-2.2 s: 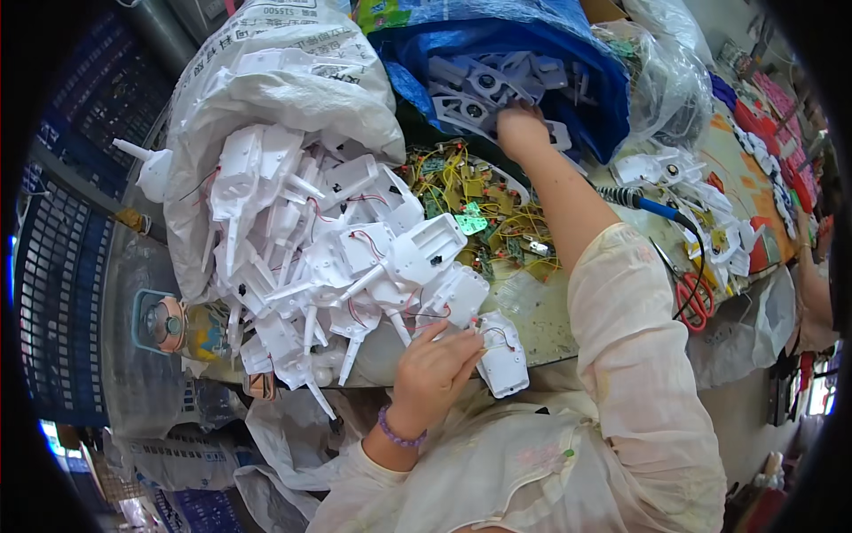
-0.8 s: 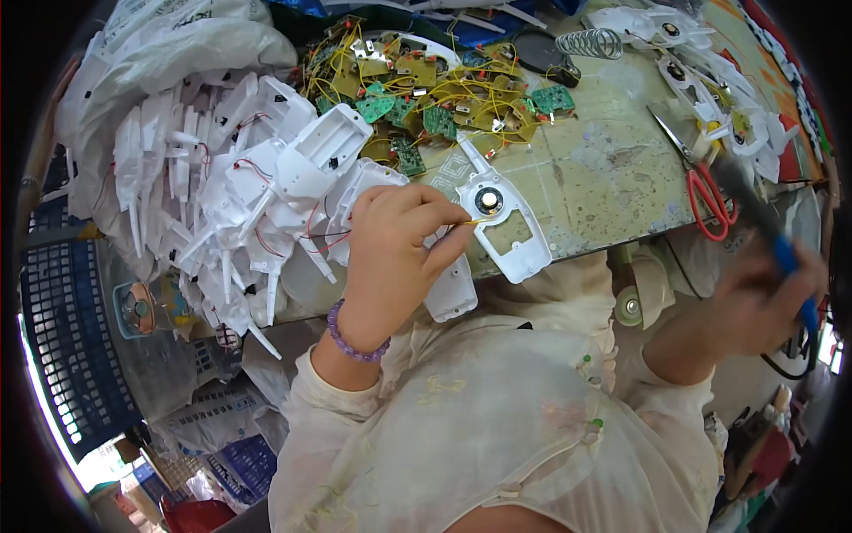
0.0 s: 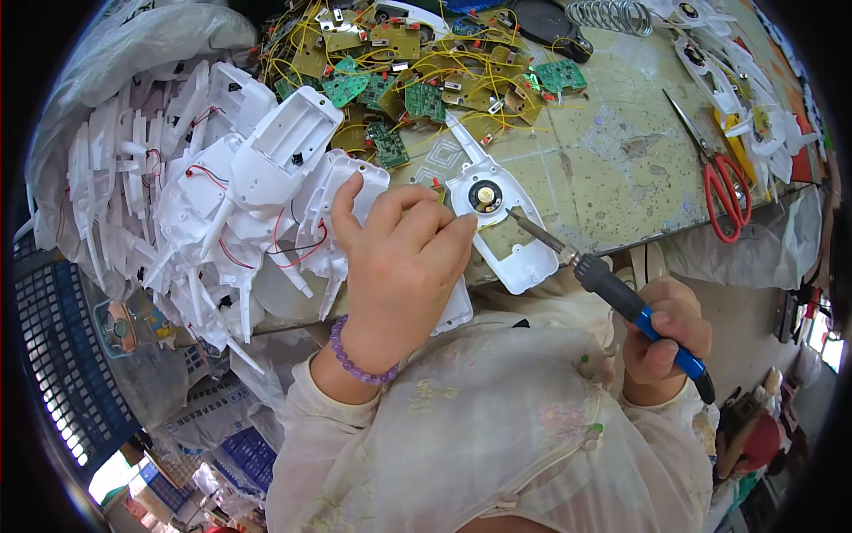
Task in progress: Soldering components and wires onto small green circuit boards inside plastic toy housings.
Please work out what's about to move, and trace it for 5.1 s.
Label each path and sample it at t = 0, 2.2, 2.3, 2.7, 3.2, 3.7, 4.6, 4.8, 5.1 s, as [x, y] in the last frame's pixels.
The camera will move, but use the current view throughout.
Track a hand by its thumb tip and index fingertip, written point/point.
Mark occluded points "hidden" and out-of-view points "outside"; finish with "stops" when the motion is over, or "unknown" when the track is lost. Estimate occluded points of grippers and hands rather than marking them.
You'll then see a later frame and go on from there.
blue-handled soldering iron: [623, 298] [591, 295] [591, 295] [589, 297] [589, 288] [625, 294] [628, 283] [629, 280] [617, 287]
right hand: [661, 359]/[659, 316] [622, 370]/[630, 325] [621, 370]/[630, 326] [614, 370]/[625, 327] [603, 343]/[618, 317] [643, 380]/[654, 336] unknown

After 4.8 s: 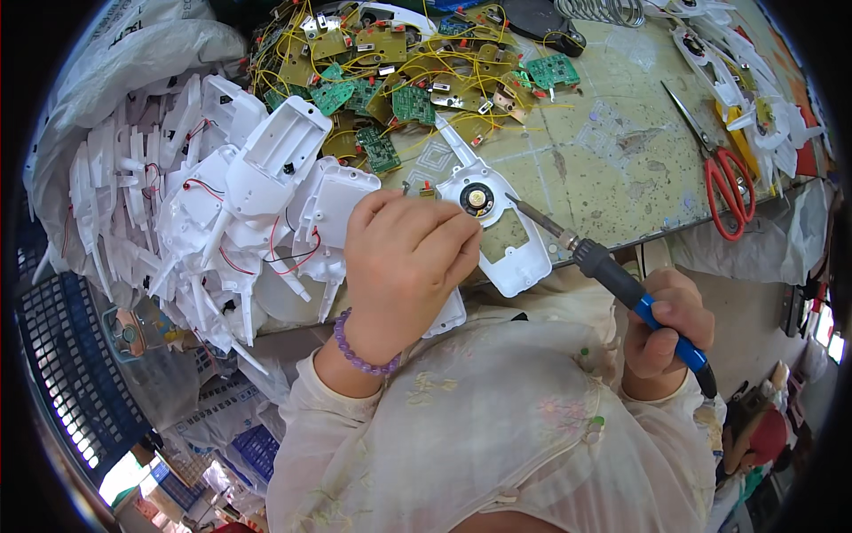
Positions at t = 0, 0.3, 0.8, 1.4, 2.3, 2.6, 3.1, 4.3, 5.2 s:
blue-handled soldering iron: [620, 284] [607, 292] [597, 290] [592, 287] [755, 188] hidden hidden [641, 13] [641, 13]
white front housing with speaker: [489, 216] [489, 216] [489, 216] [489, 216] [489, 216] [489, 216] [482, 212] [488, 255] [470, 263]
white back housing with wires: [447, 308] [447, 308] [447, 308] [447, 308] [447, 308] [428, 291] [402, 268] [443, 264] [429, 269]
circuit board with yellow wires: [426, 195] hidden hidden hidden hidden [406, 203] [406, 203] [406, 203] [419, 257]
left hand: [463, 232]/[469, 226] [466, 231]/[469, 224] [464, 233]/[464, 226] [462, 231]/[467, 228] [471, 233]/[472, 220] [463, 290]/[470, 276] [390, 305]/[387, 295] [424, 282]/[407, 269] [418, 296]/[422, 287]
right hand: [659, 345]/[660, 304] [639, 350]/[642, 315] [616, 344]/[623, 316] [609, 337]/[622, 312] [790, 274]/[788, 228] [666, 7]/[661, 2] [470, 259]/[500, 194] [533, 292]/[531, 271] [517, 307]/[514, 307]

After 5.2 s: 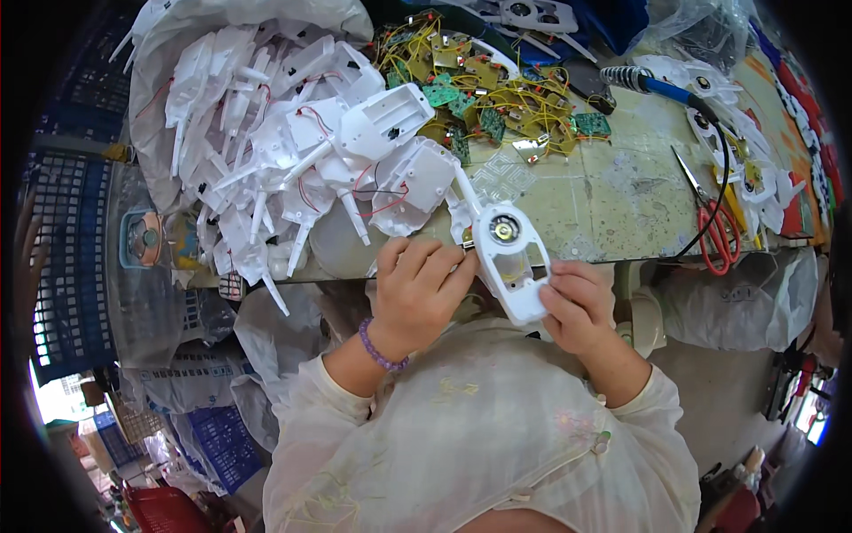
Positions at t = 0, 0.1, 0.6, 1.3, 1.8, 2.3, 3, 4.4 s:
white front housing with speaker: [510, 251] [502, 241] [514, 238] [303, 312] hidden hidden hidden hidden
white back housing with wires: [477, 248] [468, 240] [502, 259] [311, 328] hidden hidden hidden hidden
white back housing with wires: hidden hidden hidden hidden [282, 140] [276, 147] outside outside
white back housing with wires: hidden hidden hidden hidden hidden hidden [503, 239] [491, 216]
left hand: [459, 271]/[469, 259] [462, 274]/[469, 259] [530, 259]/[477, 190] [308, 321]/[299, 311] [227, 275]/[211, 264] [202, 191]/[194, 183] [503, 221]/[493, 180] [522, 261]/[523, 192]
right hand: [539, 298]/[541, 287] [534, 290]/[527, 275] [524, 315]/[530, 272] [546, 314]/[545, 286] [512, 309]/[505, 298] [510, 327]/[505, 317] [498, 262]/[529, 194] [571, 232]/[575, 219]

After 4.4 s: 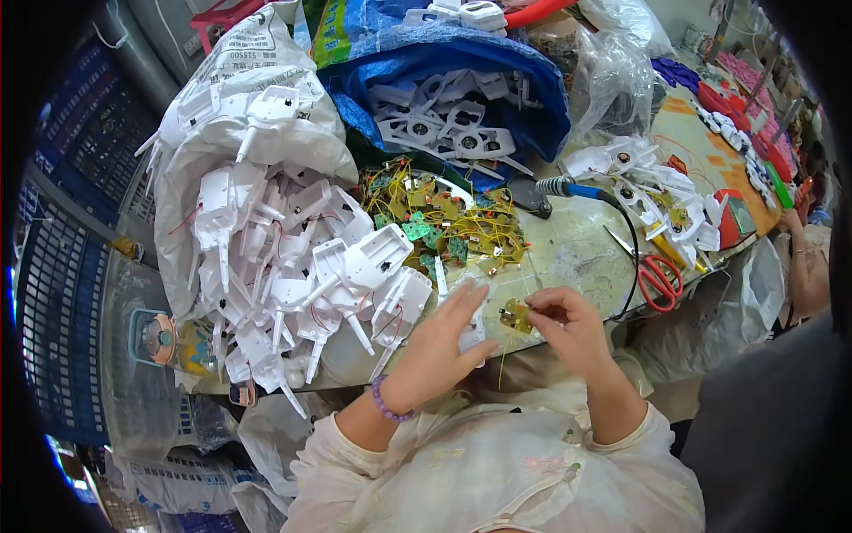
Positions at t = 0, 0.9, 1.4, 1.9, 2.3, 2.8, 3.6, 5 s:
blue-handled soldering iron: [582, 191] [582, 191] [582, 191] [582, 191] [582, 191] [582, 191] [582, 191] [642, 231]
soldering iron stand with coil: [538, 193] [538, 193] [538, 193] [538, 193] [538, 193] [538, 193] [538, 193] [611, 227]
blue woven bag: [446, 73] [453, 47] [411, 57] [419, 69] [419, 73] [404, 95] [398, 84] [383, 139]
bunch of white speaker housings: [459, 13] [459, 13] outside [480, 13] [484, 23] [486, 46] [492, 55] [499, 81]
white front housing with speaker: hidden hidden hidden hidden hidden hidden [509, 78] [525, 102]
left hand: [495, 349]/[488, 297] [437, 78]/[456, 33] [470, 78]/[484, 66] [490, 85]/[534, 77] [483, 107]/[514, 93] [467, 145]/[470, 142] [477, 167]/[473, 163] [535, 126]/[512, 138]
right hand: [530, 319]/[531, 309] [669, 122]/[669, 111] outside [532, 32]/[547, 13] [540, 86]/[551, 50] [546, 115]/[545, 84] [555, 152]/[548, 104] [664, 256]/[659, 245]

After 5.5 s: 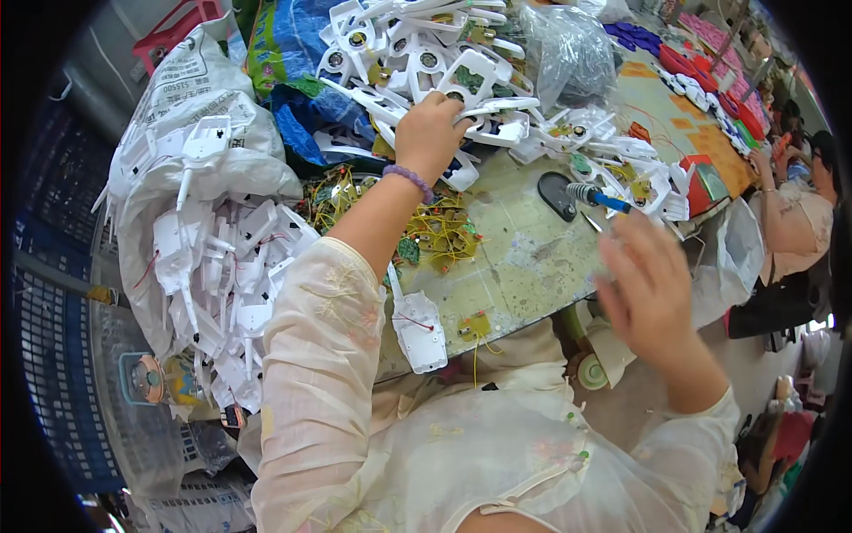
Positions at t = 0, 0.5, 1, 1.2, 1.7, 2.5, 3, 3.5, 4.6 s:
white front housing with speaker: [463, 83] [479, 82] [514, 287] [550, 285] [541, 308] [522, 269] [516, 271] [516, 271] [496, 266]
circuit board with yellow wires: hidden [487, 121] [458, 264] [472, 291] [504, 356] [518, 320] [505, 309] [476, 318] [483, 309]
left hand: [468, 123]/[459, 110] [434, 101]/[428, 96] [473, 244]/[471, 230] [469, 294]/[463, 273] [473, 330]/[474, 315] [429, 336]/[420, 315] [440, 325]/[436, 311] [448, 342]/[445, 333] [448, 338]/[448, 328]
right hand: [605, 275]/[604, 238] [504, 353]/[499, 341] [519, 301]/[520, 269] [548, 289]/[549, 266] [543, 311]/[539, 283] [528, 304]/[533, 288] [519, 320]/[520, 296] [493, 313]/[486, 297] [509, 317]/[503, 296]

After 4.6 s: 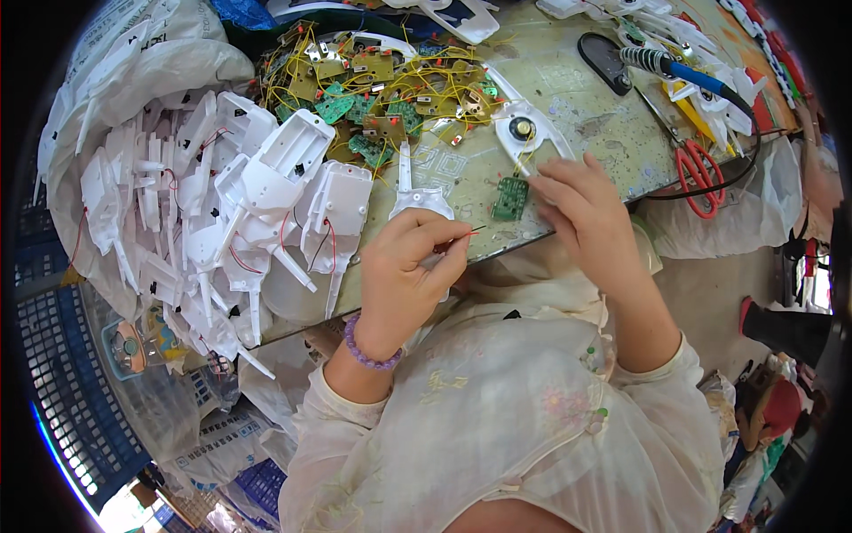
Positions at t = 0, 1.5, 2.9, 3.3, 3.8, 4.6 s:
white back housing with wires: [422, 217] [405, 203] [327, 309] [302, 355] [331, 337] [405, 276]
white front housing with speaker: [530, 139] [538, 144] [538, 144] [538, 144] [538, 144] [545, 118]
red box with teal pattern: [768, 107] [768, 107] hidden [495, 258] [423, 184] [448, 185]
left hand: [462, 240]/[462, 226] [441, 207]/[438, 197] [256, 273]/[252, 261] [225, 331]/[221, 316] [291, 327]/[279, 321] [430, 252]/[421, 244]
right hand: [544, 211]/[538, 182] [507, 226]/[510, 190] unknown

